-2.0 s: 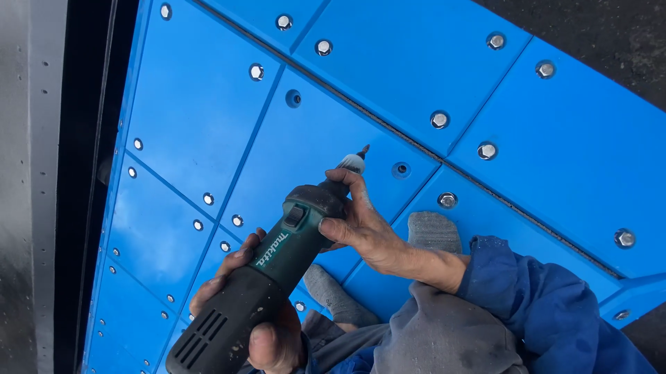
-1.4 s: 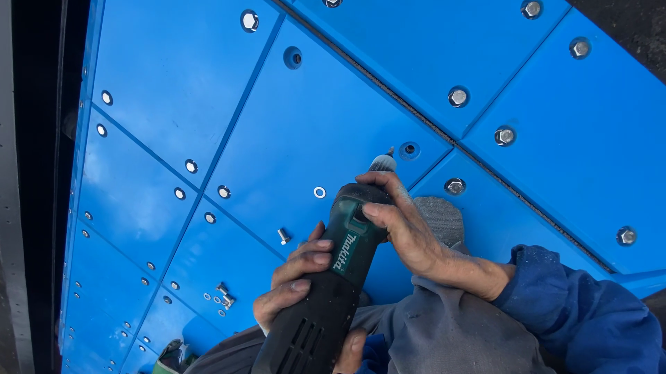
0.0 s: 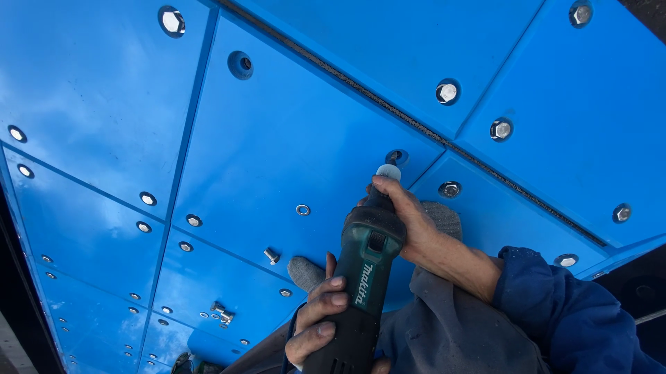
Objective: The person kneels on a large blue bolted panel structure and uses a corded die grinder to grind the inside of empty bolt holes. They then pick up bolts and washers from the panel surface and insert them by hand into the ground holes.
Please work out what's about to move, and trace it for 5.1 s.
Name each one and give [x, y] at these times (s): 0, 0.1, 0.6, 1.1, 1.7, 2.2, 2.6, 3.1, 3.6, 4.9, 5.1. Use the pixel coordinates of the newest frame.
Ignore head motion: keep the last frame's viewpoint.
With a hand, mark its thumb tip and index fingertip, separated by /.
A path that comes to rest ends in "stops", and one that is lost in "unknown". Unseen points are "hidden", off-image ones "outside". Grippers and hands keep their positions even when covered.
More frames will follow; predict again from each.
green and black corded die grinder: [364, 272] [365, 269] [366, 269] [369, 262] [371, 262] [370, 271] [368, 267] [370, 264] [373, 283] [379, 277] [378, 275]
left hand: [383, 344]/[329, 326] [390, 352]/[328, 322] [399, 348]/[336, 316] [397, 351]/[338, 310] [377, 340]/[343, 310] [401, 355]/[344, 322] [398, 354]/[340, 318] [386, 343]/[341, 315] outside/[350, 341] [399, 361]/[362, 334] [404, 362]/[360, 328]

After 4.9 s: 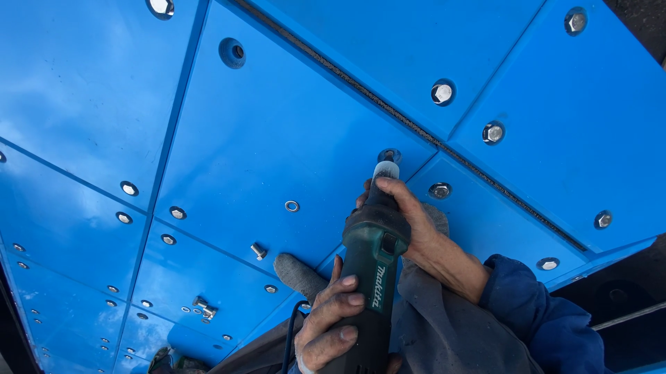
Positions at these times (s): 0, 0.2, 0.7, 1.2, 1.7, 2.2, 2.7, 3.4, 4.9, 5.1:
green and black corded die grinder: [369, 274] [369, 272] [345, 296] [219, 360] [204, 347] [147, 313] [178, 221] [178, 181] [154, 163] [149, 160]
left hand: [387, 359]/[352, 331] [392, 359]/[350, 325] outside/[302, 360] outside outside outside [127, 293]/[116, 278] [175, 252]/[108, 221] [144, 231]/[67, 192] [138, 229]/[59, 190]
right hand: [386, 184]/[366, 187] [387, 183]/[366, 187] [372, 197]/[352, 202] [273, 230]/[265, 241] [233, 240]/[241, 235] [163, 195]/[177, 201] [208, 114]/[210, 133] [206, 86]/[209, 108] [197, 77]/[199, 100] [195, 75]/[197, 99]

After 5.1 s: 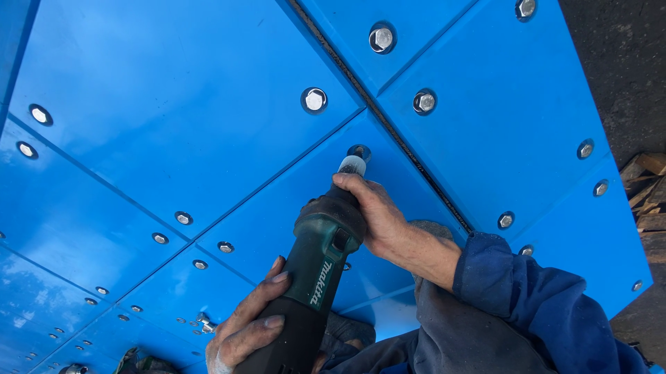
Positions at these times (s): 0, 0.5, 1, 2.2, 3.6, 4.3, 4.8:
green and black corded die grinder: [313, 269] [311, 267] [310, 263] [310, 263] [324, 268] [275, 312] [294, 302]
left hand: [324, 349]/[277, 317] [316, 347]/[271, 309] [317, 349]/[274, 302] [256, 310]/[270, 278] [334, 361]/[292, 309] outside/[232, 351] [300, 363]/[279, 295]
right hand: [341, 179]/[328, 192] [341, 179]/[328, 191] [341, 177]/[329, 189] [342, 172]/[333, 185] [345, 178]/[338, 190] [318, 213]/[314, 217] [311, 239]/[320, 230]

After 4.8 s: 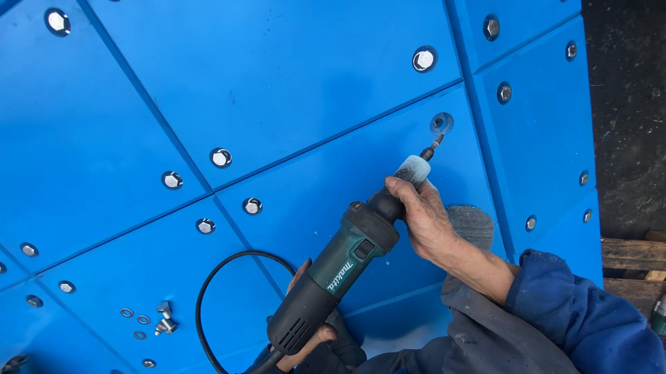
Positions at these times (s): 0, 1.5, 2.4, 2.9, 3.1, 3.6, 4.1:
green and black corded die grinder: [341, 262] [389, 220] [389, 179] [383, 237] [394, 193] [366, 281] [389, 287]
left hand: [336, 336]/[303, 267] [419, 273]/[376, 210] [434, 220]/[389, 136] [361, 302]/[322, 248] unknown
right hand: [392, 183]/[392, 183] [428, 137]/[409, 148] [437, 117]/[412, 130] [445, 143]/[436, 146] [461, 123]/[442, 132] [399, 243]/[410, 229] [427, 251]/[428, 241]

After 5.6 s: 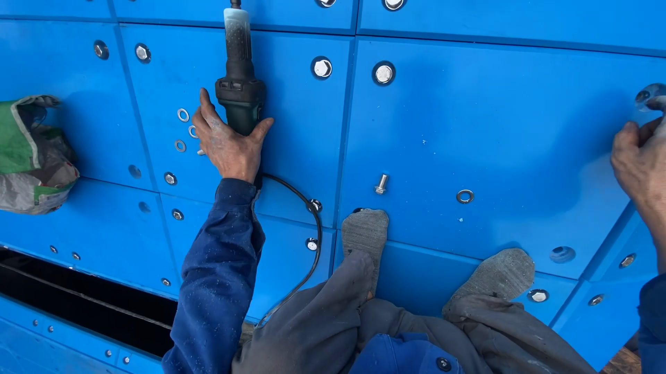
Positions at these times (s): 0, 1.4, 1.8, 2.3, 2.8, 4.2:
silver hex bolt: [382, 184] [445, 197] [445, 198] [457, 200] [662, 116] [657, 96]
silver flat washer: [465, 196] [448, 185] [445, 195] [460, 198] [664, 118] [655, 97]
left hand: [274, 122]/[207, 90] [435, 207]/[437, 195] [437, 210]/[435, 196] [452, 223]/[456, 203] [402, 166]/[399, 127] [402, 168]/[400, 130]
right hand: [594, 153]/[604, 132] [457, 186]/[451, 182] [455, 187]/[450, 183] [469, 202]/[463, 192] [652, 129]/outside [647, 98]/[665, 104]

